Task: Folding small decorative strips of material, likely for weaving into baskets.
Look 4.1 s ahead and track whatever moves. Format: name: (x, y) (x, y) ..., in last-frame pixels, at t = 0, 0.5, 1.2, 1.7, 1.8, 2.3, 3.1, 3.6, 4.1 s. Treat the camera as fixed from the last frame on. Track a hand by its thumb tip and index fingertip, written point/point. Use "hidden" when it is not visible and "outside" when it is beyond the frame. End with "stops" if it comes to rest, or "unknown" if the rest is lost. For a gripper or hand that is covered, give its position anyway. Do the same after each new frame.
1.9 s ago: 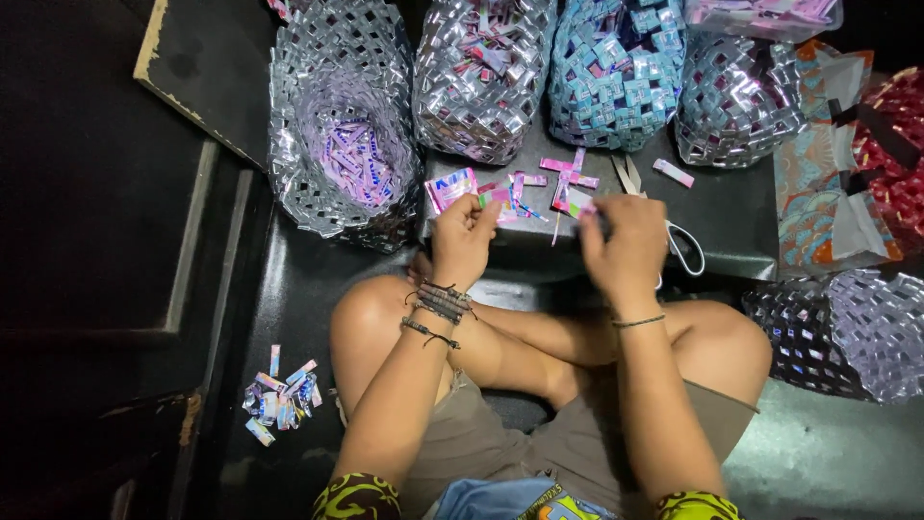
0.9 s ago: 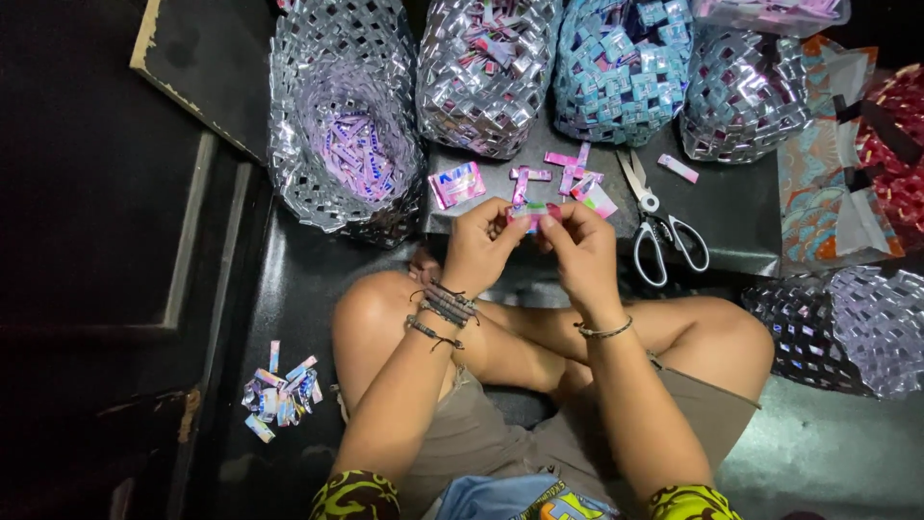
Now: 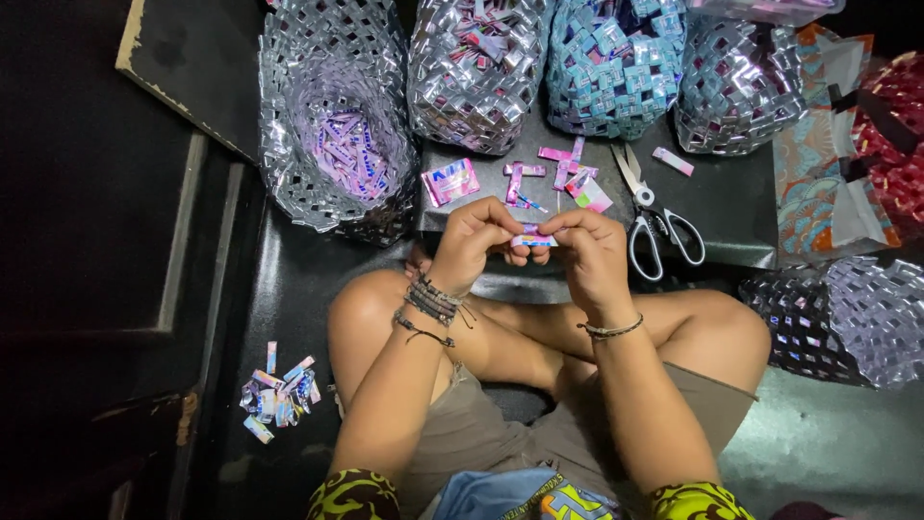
pink and green wrapper piece: (533, 237) (532, 226) (534, 228) (531, 223) (532, 224) (533, 216) (530, 216) (525, 211) (524, 209)
left hand: (509, 230)/(517, 228) (524, 222)/(524, 227) (524, 220)/(526, 233) (525, 214)/(524, 230) (521, 210)/(527, 230) (534, 218)/(530, 223) (522, 211)/(523, 215) (506, 201)/(515, 203) (497, 200)/(505, 204)
right hand: (557, 231)/(545, 225) (556, 228)/(542, 218) (553, 216)/(545, 231) (537, 218)/(534, 223) (539, 216)/(535, 220) (540, 213)/(538, 216) (536, 209)/(533, 212) (543, 196)/(535, 208) (531, 233)/(530, 191)

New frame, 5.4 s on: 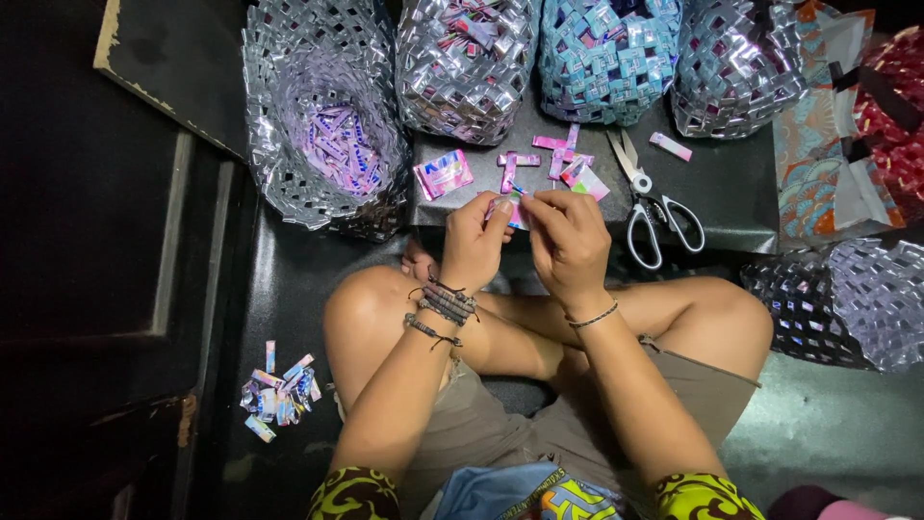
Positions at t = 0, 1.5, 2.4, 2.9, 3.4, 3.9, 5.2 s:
right hand: (531, 210)/(522, 198) (533, 212)/(521, 192) (539, 209)/(542, 188) (537, 212)/(542, 191) (542, 212)/(537, 199) (546, 206)/(533, 198) (538, 211)/(526, 201)

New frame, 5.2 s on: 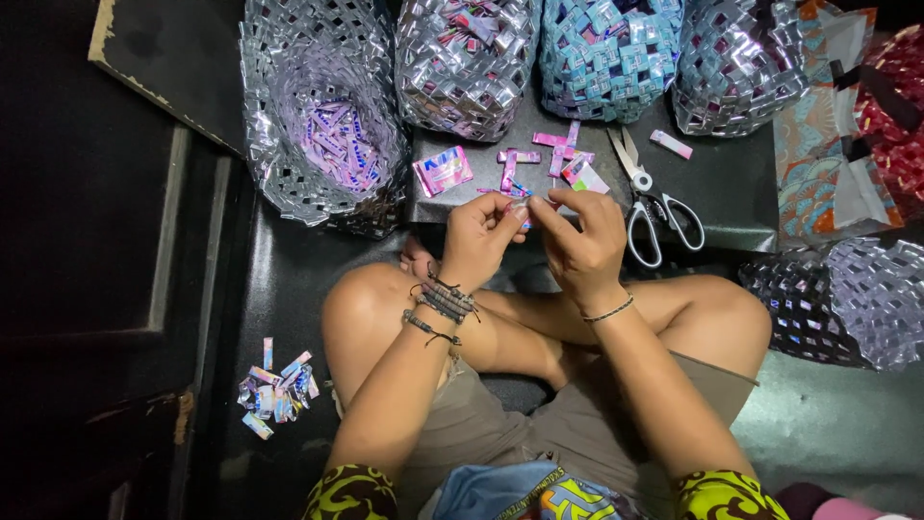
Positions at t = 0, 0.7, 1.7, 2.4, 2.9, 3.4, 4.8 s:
pink and green wrapper piece: (521, 215) (526, 217) (526, 214) (531, 219) (537, 228) (519, 237) (581, 262)
left hand: (521, 210)/(521, 217) (525, 212)/(525, 216) (524, 211)/(527, 212) (530, 207)/(532, 213) (536, 207)/(546, 220) (507, 217)/(521, 245) (560, 251)/(577, 243)
right hand: (540, 208)/(528, 198) (545, 207)/(537, 193) (535, 202)/(540, 200) (547, 211)/(549, 217) (534, 227)/(543, 223) (516, 235)/(515, 254) (575, 255)/(611, 215)

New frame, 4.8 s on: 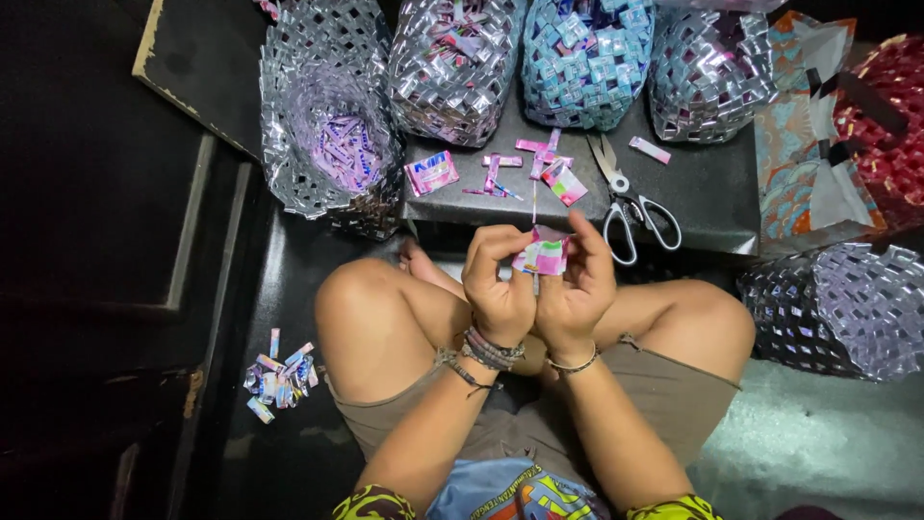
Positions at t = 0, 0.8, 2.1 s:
pink and green wrapper piece: (541, 257) (541, 271) (518, 255)
left hand: (521, 245)/(534, 238) (532, 256)/(545, 252) (521, 263)/(521, 248)
right hand: (539, 251)/(573, 214) (556, 264)/(548, 258) (544, 268)/(551, 252)

